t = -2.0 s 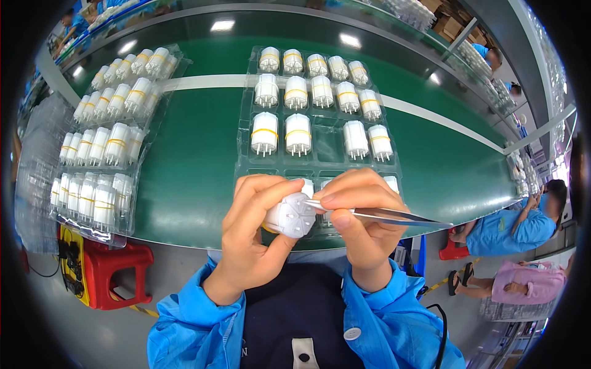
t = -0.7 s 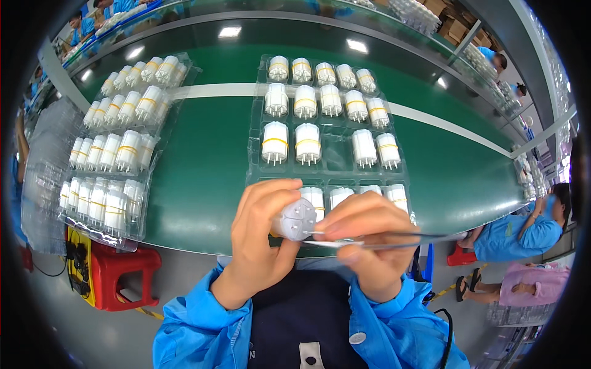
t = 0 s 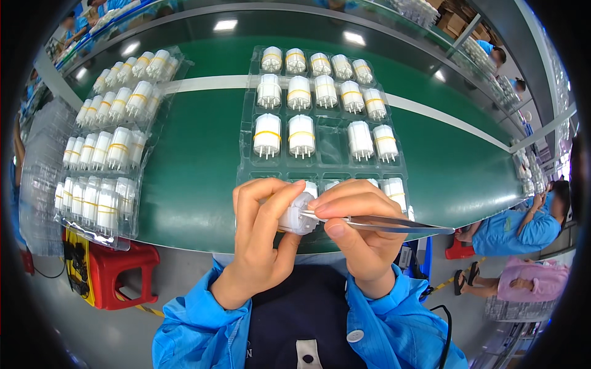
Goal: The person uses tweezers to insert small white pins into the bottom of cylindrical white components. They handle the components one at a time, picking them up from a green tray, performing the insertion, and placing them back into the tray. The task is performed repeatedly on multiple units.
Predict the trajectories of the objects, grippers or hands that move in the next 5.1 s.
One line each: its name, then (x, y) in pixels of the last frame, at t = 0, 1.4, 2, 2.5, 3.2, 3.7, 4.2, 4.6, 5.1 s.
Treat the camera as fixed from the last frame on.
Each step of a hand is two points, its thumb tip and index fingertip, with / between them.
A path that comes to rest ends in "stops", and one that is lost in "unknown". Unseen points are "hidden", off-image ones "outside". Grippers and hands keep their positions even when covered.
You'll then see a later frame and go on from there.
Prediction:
metal tweezers with white tips: (377, 223) (383, 215) (382, 214) (400, 212) (465, 176) (459, 184) (450, 180) (448, 178) (443, 177)
white cylindrical component with yellow band: (295, 214) (298, 218) (298, 217) (292, 212) (295, 170) (331, 137) stops
left hand: (296, 225)/(300, 184) (301, 235)/(307, 187) (301, 235)/(304, 188) (300, 226)/(297, 186) (314, 176)/(310, 145) (397, 129)/(401, 100) unknown
right hand: (322, 223)/(321, 208) (327, 219)/(324, 204) (326, 214)/(325, 204) (345, 221)/(346, 198) (452, 161)/(447, 152) (446, 168)/(444, 163) (437, 166)/(432, 161) (432, 164)/(429, 160) (425, 163)/(423, 163)

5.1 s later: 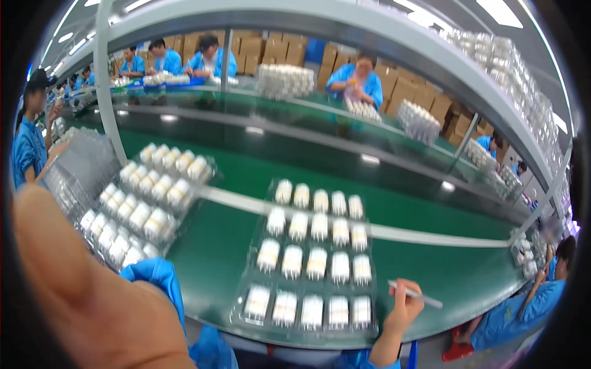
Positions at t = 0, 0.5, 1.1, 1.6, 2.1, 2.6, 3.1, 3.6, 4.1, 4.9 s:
metal tweezers with white tips: (416, 295) (418, 302) (415, 302) (412, 302) (412, 302) (412, 303) (412, 303) (421, 307) (410, 301) (403, 318)
white cylindrical component with yellow band: (317, 263) (317, 263) (320, 262) (324, 272) (326, 273) (326, 270) (321, 268) stops
white cylindrical component with pins: (340, 267) (340, 267) (340, 267) (340, 267) (340, 267) (340, 267) (340, 267) (334, 303) outside (279, 307)

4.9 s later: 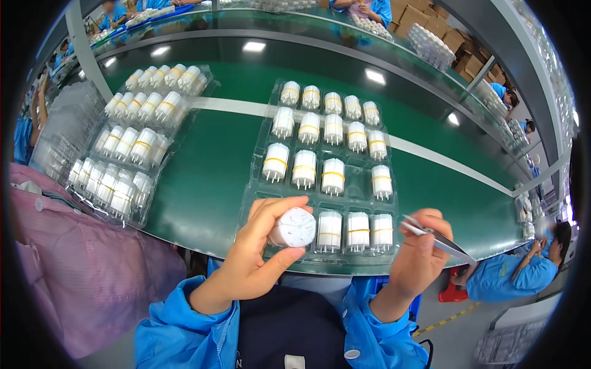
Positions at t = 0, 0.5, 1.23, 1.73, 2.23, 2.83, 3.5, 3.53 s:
metal tweezers with white tips: (439, 240) (366, 257) (362, 253) (359, 263) (358, 248) (361, 241) (361, 247) (361, 247)
white cylindrical component with pins: (293, 228) (298, 237) (295, 238) (293, 237) (292, 244) stops
left hand: (299, 251)/(300, 201) (303, 258)/(308, 212) (297, 259)/(307, 214) (294, 257)/(309, 212) (301, 270)/(310, 218) stops
right hand: (424, 237)/(421, 218) (319, 257)/(324, 238) (316, 254)/(316, 244) (306, 253)/(306, 244) (312, 255)/(313, 238) (316, 247)/(317, 237) stops

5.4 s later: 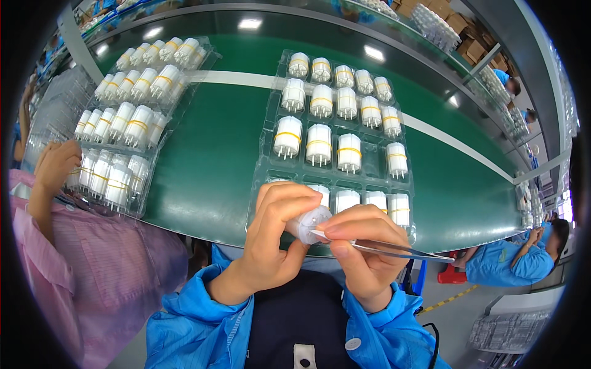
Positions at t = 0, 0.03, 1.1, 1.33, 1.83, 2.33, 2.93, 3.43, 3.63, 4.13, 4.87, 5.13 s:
metal tweezers with white tips: (381, 248) (382, 248) (380, 234) (381, 235) (379, 239) (385, 243) (388, 235) (393, 243) (385, 228) (383, 235) stops
left hand: (302, 229)/(314, 200) (303, 229)/(314, 200) (310, 226)/(314, 196) (310, 228)/(315, 195) (305, 228)/(314, 197) (311, 247)/(322, 208) (311, 246)/(321, 209) (312, 232)/(310, 197) (317, 235)/(307, 192) (307, 228)/(315, 193) stops
right hand: (327, 244)/(329, 230) (327, 243)/(329, 229) (330, 234)/(332, 220) (331, 235)/(334, 222) (322, 233)/(325, 222) (327, 242)/(330, 227) (333, 232)/(334, 224) (338, 250)/(340, 230) (332, 232)/(335, 213) (332, 235)/(333, 218) stops

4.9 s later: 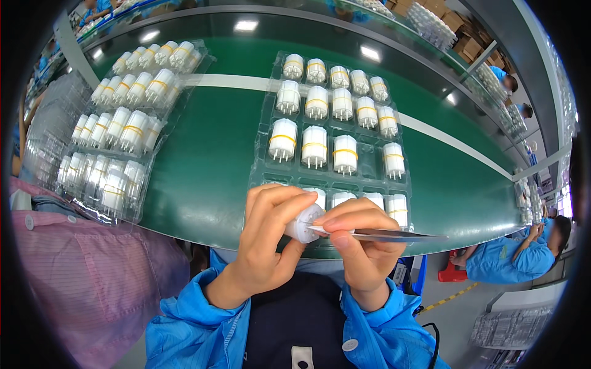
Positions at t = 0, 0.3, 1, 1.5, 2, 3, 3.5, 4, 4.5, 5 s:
metal tweezers with white tips: (379, 235) (379, 237) (387, 238) (384, 237) (385, 235) (390, 247) (383, 243) (388, 230) (286, 224) (262, 244)
white cylindrical component with pins: (305, 223) (307, 224) (307, 229) (307, 229) (306, 232) (312, 238) (312, 241) (250, 266) (215, 253) (218, 250)
white cylindrical component with yellow band: hidden hidden hidden hidden hidden (240, 195) (240, 195) (240, 195) (240, 195) (244, 210)
left hand: (307, 231)/(312, 195) (308, 233)/(314, 196) (313, 243)/(320, 200) (311, 245)/(319, 202) (310, 247)/(318, 205) (308, 246)/(325, 209) (308, 250)/(325, 213) (278, 265)/(263, 236) (233, 235)/(210, 231) (239, 231)/(220, 227)
right hand: (326, 235)/(328, 221) (326, 236)/(330, 223) (334, 240)/(335, 224) (330, 235)/(330, 223) (332, 234)/(333, 222) (328, 241)/(332, 231) (338, 253)/(339, 231) (361, 228)/(348, 228) (253, 219)/(252, 187) (240, 231)/(235, 189)

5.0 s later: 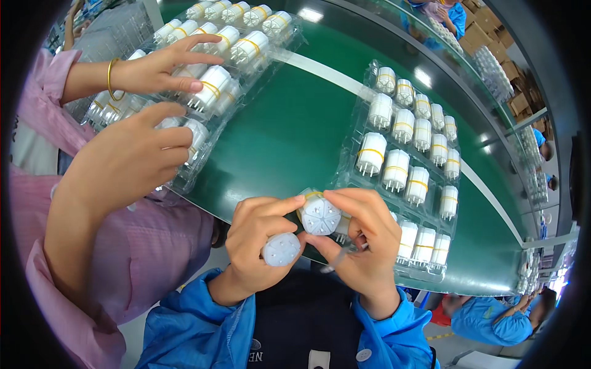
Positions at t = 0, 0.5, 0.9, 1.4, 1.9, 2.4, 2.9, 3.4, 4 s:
metal tweezers with white tips: (340, 257) (399, 287) (399, 298) (405, 295) (457, 265) (452, 238) (457, 244) (451, 255) (467, 257)
white cylindrical component with pins: (281, 250) (300, 263) (310, 270) (314, 278) (317, 269) (382, 253) (384, 230) hidden hidden
white cylindrical component with yellow band: (319, 214) (346, 243) (351, 248) (351, 245) (349, 238) (409, 231) (409, 237) (399, 246) (379, 230)
left hand: (306, 234)/(293, 228) (338, 261)/(322, 247) (342, 258)/(331, 253) (346, 259)/(336, 254) (348, 261)/(335, 246) (396, 260)/(399, 229) (388, 264)/(404, 204) (396, 272)/(420, 218) (398, 260)/(401, 200)
right hand: (312, 236)/(330, 194) (342, 272)/(365, 222) (351, 276)/(374, 232) (365, 274)/(377, 224) (470, 254)/(431, 221) (405, 247)/(429, 214) (407, 251)/(435, 219) (408, 264)/(426, 227) (471, 260)/(458, 243)

